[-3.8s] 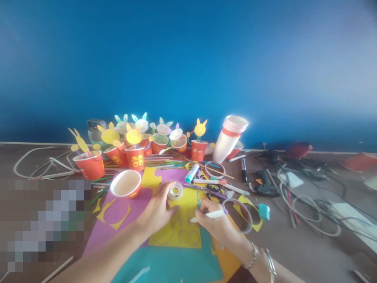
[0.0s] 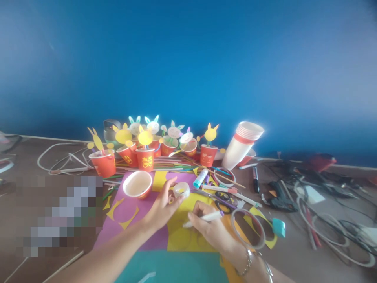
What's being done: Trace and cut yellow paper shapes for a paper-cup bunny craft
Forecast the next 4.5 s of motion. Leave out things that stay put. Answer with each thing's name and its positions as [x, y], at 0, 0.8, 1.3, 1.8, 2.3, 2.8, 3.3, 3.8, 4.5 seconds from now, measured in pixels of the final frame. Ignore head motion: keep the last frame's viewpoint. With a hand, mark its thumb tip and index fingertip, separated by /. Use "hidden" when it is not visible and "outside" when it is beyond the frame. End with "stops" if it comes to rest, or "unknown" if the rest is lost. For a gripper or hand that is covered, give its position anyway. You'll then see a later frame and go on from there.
white marker with purple end: [204, 219] [203, 220] [203, 222] [198, 227] stops
right hand: [187, 212]/[197, 222] [188, 215]/[195, 222] [188, 217]/[195, 221] [184, 225]/[191, 228] [181, 228]/[190, 230] [180, 229]/[189, 230] [180, 229]/[189, 231] [181, 227]/[191, 229] [185, 225]/[193, 228]

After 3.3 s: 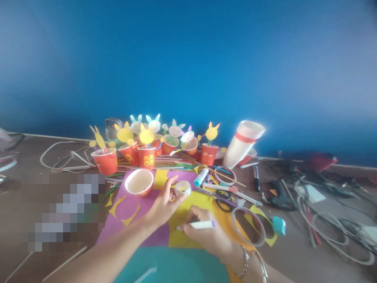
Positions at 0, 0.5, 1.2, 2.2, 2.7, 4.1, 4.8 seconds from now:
white marker with purple end: [197, 226] [197, 224] [199, 225] [201, 226] [200, 226] [209, 220] [204, 221]
right hand: [181, 226]/[190, 228] [183, 224]/[192, 227] [186, 223]/[194, 225] [189, 224]/[195, 226] [188, 225]/[193, 228] [192, 214]/[201, 218] [191, 221]/[197, 224]

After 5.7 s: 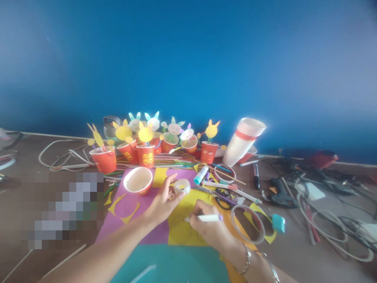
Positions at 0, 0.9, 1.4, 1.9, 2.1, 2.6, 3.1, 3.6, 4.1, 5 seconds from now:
small clear tape roll: [182, 187] [182, 187] [183, 186] [182, 187] [182, 187] [182, 186] [180, 184] [183, 187] [184, 194] [185, 195]
white marker with purple end: [204, 219] [206, 219] [205, 219] [204, 220] [203, 220] [208, 210] [205, 218] [209, 211] [216, 219] [216, 174]
left hand: [182, 192]/[178, 176] [182, 191]/[178, 176] [182, 192]/[177, 176] [182, 192]/[178, 176] [182, 192]/[178, 176] [183, 192]/[178, 176] [181, 189]/[176, 173] [184, 193]/[177, 173] [179, 200]/[180, 182] [180, 199]/[183, 182]
right hand: [192, 215]/[198, 220] [195, 217]/[200, 220] [195, 219]/[199, 221] [192, 220]/[197, 223] [190, 220]/[197, 223] [194, 203]/[200, 212] [189, 212]/[196, 218] [196, 200]/[203, 215] [209, 204]/[208, 217] [212, 177]/[210, 171]

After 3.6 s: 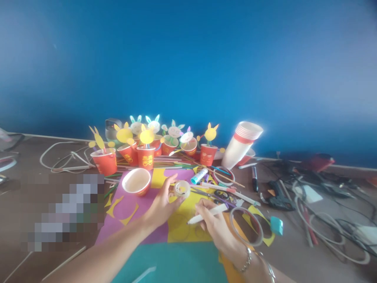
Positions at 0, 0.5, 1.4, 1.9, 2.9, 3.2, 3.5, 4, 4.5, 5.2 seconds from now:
white marker with purple end: [208, 213] [215, 221] [215, 176] [206, 190] [205, 199] [204, 201] [200, 191] [188, 186] [188, 181] [185, 182]
white marker with red end: hidden hidden hidden hidden hidden hidden [216, 186] [212, 187] [210, 188] [203, 200]
left hand: [184, 196]/[177, 175] [179, 202]/[180, 184] [180, 201]/[183, 184] [185, 201]/[186, 188] [185, 200]/[189, 198] [183, 201]/[187, 201] [183, 197]/[184, 196] [169, 187]/[173, 180] [183, 202]/[188, 187] [186, 202]/[188, 197]
right hand: [195, 202]/[202, 217] [208, 206]/[207, 218] [211, 179]/[209, 173] [191, 196]/[191, 186] [202, 189]/[200, 202] [200, 190]/[199, 206] [201, 184]/[196, 191] [216, 187]/[214, 188] [204, 187]/[209, 190] [197, 188]/[198, 203]

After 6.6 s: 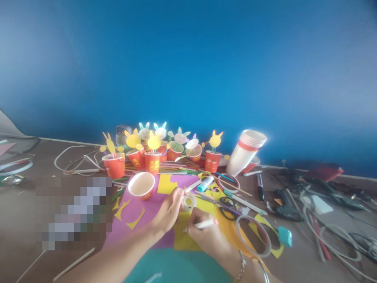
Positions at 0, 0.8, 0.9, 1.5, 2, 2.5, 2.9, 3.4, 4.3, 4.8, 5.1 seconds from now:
white marker with red end: [202, 226] [202, 226] [201, 226] [202, 225] [202, 225] [202, 225] [202, 225] [202, 224] [202, 225] [209, 215] [207, 221]
right hand: [189, 226]/[193, 229] [189, 228]/[194, 229] [189, 228]/[194, 229] [190, 226]/[194, 228] [191, 226]/[194, 228] [191, 227]/[195, 229] [191, 225]/[195, 227] [190, 226]/[195, 228] [189, 227]/[194, 229] [195, 213]/[202, 218] [196, 220]/[201, 224]

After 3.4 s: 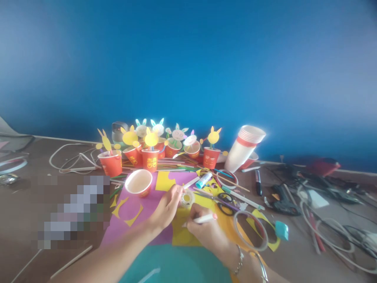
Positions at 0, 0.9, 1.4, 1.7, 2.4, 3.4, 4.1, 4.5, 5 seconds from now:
white marker with red end: [200, 220] [200, 221] [207, 211] [205, 217] [204, 218] [206, 216] [208, 210] [209, 218] [207, 219]
right hand: [188, 222]/[193, 224] [187, 223]/[192, 225] [193, 209]/[200, 214] [194, 216]/[199, 219] [192, 219]/[198, 220] [194, 216]/[200, 219] [196, 209]/[200, 214] [196, 214]/[202, 218] [193, 216]/[201, 221]

